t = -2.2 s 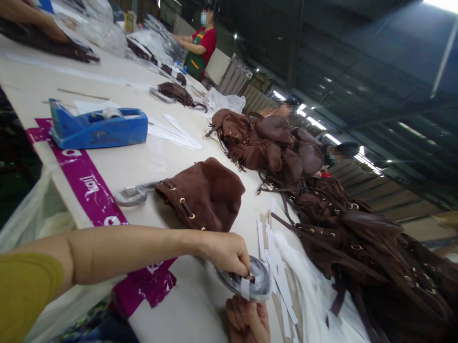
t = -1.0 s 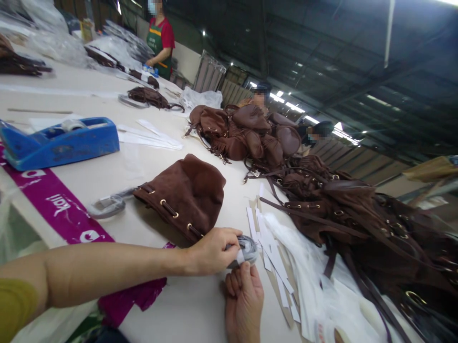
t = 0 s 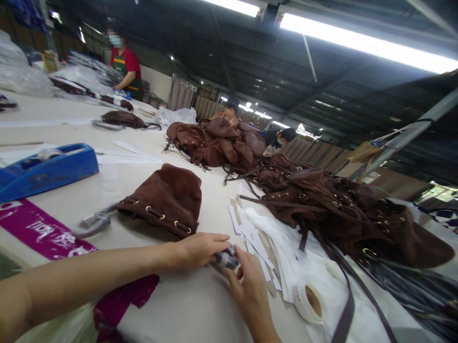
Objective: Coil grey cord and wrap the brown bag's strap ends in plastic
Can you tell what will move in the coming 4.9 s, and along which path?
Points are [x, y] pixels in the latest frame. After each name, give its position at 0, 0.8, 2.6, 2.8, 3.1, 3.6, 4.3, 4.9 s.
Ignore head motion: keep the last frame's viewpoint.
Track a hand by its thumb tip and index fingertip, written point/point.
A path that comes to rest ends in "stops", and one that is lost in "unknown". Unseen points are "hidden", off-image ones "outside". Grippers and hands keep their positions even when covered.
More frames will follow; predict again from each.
brown fringed drawstring bag: [165, 200] [165, 200] [169, 185] [168, 187] [170, 188] [202, 172] [196, 199] [197, 196]
coiled grey cord: [228, 257] [218, 242] [201, 183] [201, 183] [201, 183] [185, 87] [119, 243] [119, 243]
coiled grey cord: [93, 224] [93, 224] [136, 243] [108, 237] [130, 223] [222, 213] [232, 220] [239, 225]
right hand: [229, 267]/[232, 247] [232, 259]/[225, 256] unknown

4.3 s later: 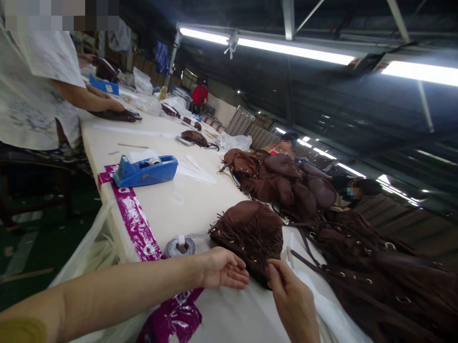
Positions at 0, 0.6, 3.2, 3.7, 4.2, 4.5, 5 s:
coiled grey cord: [286, 286] [292, 299] stops
translucent plastic sheet: hidden hidden hidden hidden [258, 342] [229, 334] [226, 316]
left hand: [238, 271]/[244, 268] [233, 248]/[239, 233] unknown
right hand: [270, 268]/[266, 266] [257, 262]/[255, 256] [100, 298]/[99, 304] [79, 277]/[78, 289] [289, 339]/[288, 328] [257, 324]/[256, 330] [251, 292]/[246, 293]

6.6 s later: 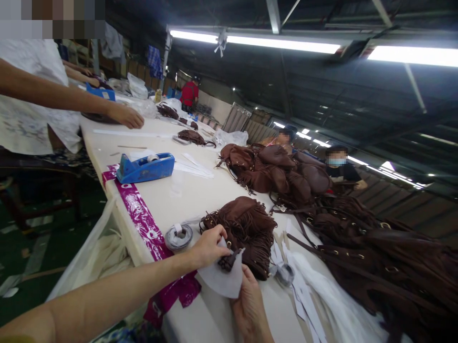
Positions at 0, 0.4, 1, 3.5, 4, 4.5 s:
translucent plastic sheet: [223, 276] [230, 276] [231, 272] hidden hidden [229, 253]
left hand: [227, 253]/[227, 241] [225, 252]/[228, 254] [241, 257]/[233, 259] unknown

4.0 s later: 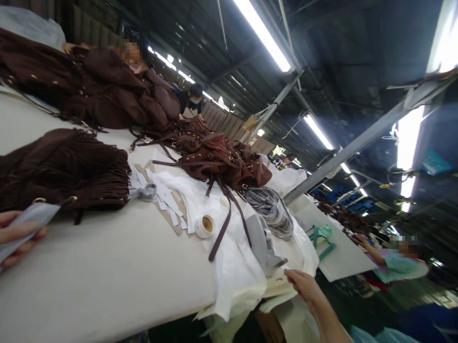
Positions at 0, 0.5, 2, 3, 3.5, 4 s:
brown fringed drawstring bag: [66, 173] [66, 173] [66, 173] [66, 173] [63, 178] [76, 188]
translucent plastic sheet: hidden [33, 229] [16, 255] [3, 269] [16, 240] [27, 216]
right hand: [284, 262]/[285, 271] [77, 241]/[93, 252] outside/[26, 255] [6, 253]/[35, 259] unknown

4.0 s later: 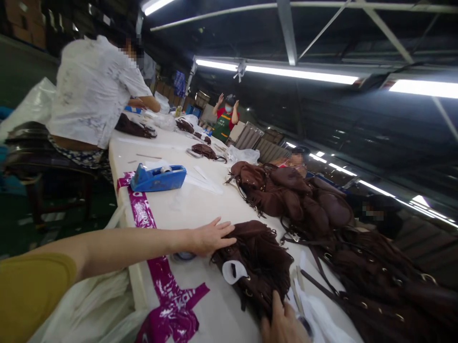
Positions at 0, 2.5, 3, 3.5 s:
brown fringed drawstring bag: [254, 264] [193, 136] stops
brown drawstring bag: hidden [264, 194] [264, 194] [274, 199]
left hand: [216, 254]/[237, 246] [218, 195]/[219, 183] [224, 192]/[228, 185] [234, 211]/[234, 212]

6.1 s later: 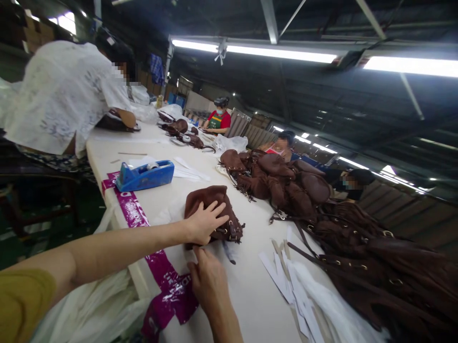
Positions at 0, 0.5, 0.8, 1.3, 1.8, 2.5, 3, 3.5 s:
brown drawstring bag: [212, 215] [206, 208] [209, 205] [225, 223] [227, 222] [233, 221] [229, 210] [229, 210]
long grey strap: hidden [200, 225] [205, 215] [217, 231] [225, 220] [242, 234] [245, 230] [244, 257]
left hand: [210, 235]/[230, 218] [195, 194]/[205, 184] [200, 183]/[208, 177] [216, 195]/[224, 189] [218, 206]/[224, 196] [231, 213]/[240, 201] [234, 245]/[246, 227] [272, 241]/[262, 250]
right hand: [197, 262]/[194, 250] [229, 261]/[226, 261] [228, 256]/[225, 253] [228, 245]/[235, 235] [236, 237]/[236, 223] [245, 218]/[247, 225] [250, 217]/[251, 221] [307, 230]/[265, 222]

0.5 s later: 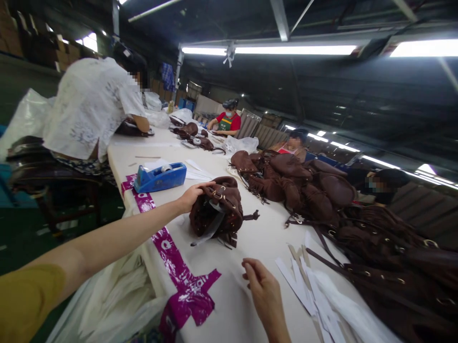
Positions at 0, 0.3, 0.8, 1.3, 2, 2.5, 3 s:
brown drawstring bag: [217, 211] [220, 207] [236, 225] [239, 225] [246, 224] [241, 213] [241, 213]
long grey strap: [212, 228] [217, 218] [229, 234] [237, 223] [255, 238] [258, 234] [258, 262]
left hand: [206, 196]/[215, 186] [211, 186]/[218, 179] [227, 198]/[235, 191] [230, 209]/[236, 198] [243, 216]/[252, 203] [247, 249]/[259, 231] [289, 246]/[278, 256]
right hand: [242, 266]/[239, 266] [241, 261]/[237, 257] [241, 249]/[247, 238] [249, 241]/[248, 226] [258, 222]/[260, 228] [263, 220]/[264, 224] [327, 236]/[281, 226]

